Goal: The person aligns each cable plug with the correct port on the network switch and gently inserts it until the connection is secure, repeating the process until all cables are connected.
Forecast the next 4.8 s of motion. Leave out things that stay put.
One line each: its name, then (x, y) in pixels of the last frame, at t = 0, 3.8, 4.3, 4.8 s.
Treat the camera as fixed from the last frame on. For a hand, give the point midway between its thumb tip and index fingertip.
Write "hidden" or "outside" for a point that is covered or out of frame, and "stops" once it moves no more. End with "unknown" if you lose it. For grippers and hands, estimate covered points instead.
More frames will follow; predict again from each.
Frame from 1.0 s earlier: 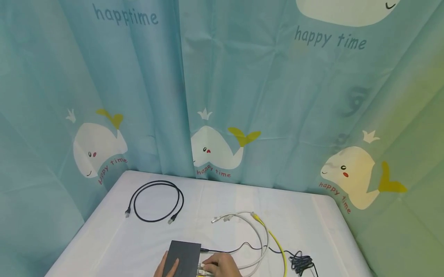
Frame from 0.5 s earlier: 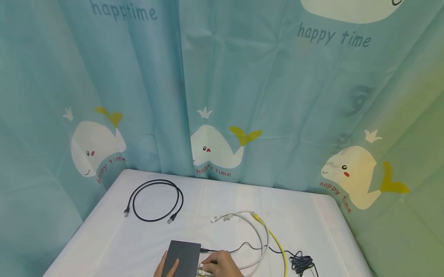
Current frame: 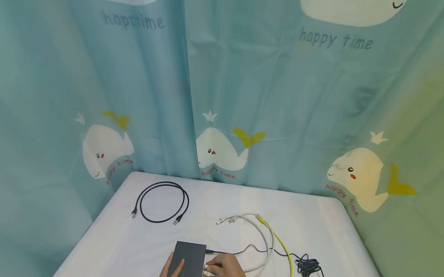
black ethernet cable: (162, 202) (169, 209) (174, 212) (182, 218)
right hand: (205, 271) (185, 224) (200, 207) (204, 220)

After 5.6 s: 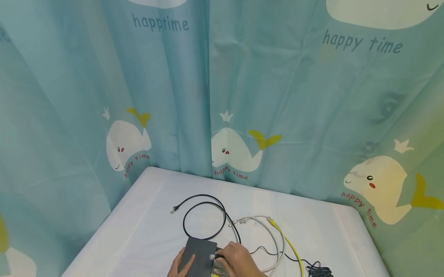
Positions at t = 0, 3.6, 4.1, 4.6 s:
black ethernet cable: (205, 219) (236, 232) stops
right hand: (215, 258) outside outside outside

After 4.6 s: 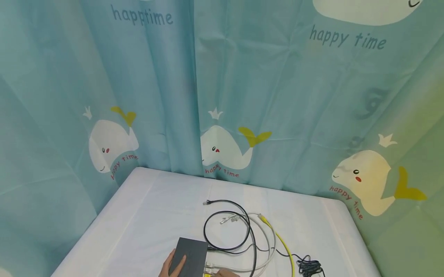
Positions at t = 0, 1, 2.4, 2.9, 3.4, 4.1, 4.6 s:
right hand: outside outside (212, 265) stops

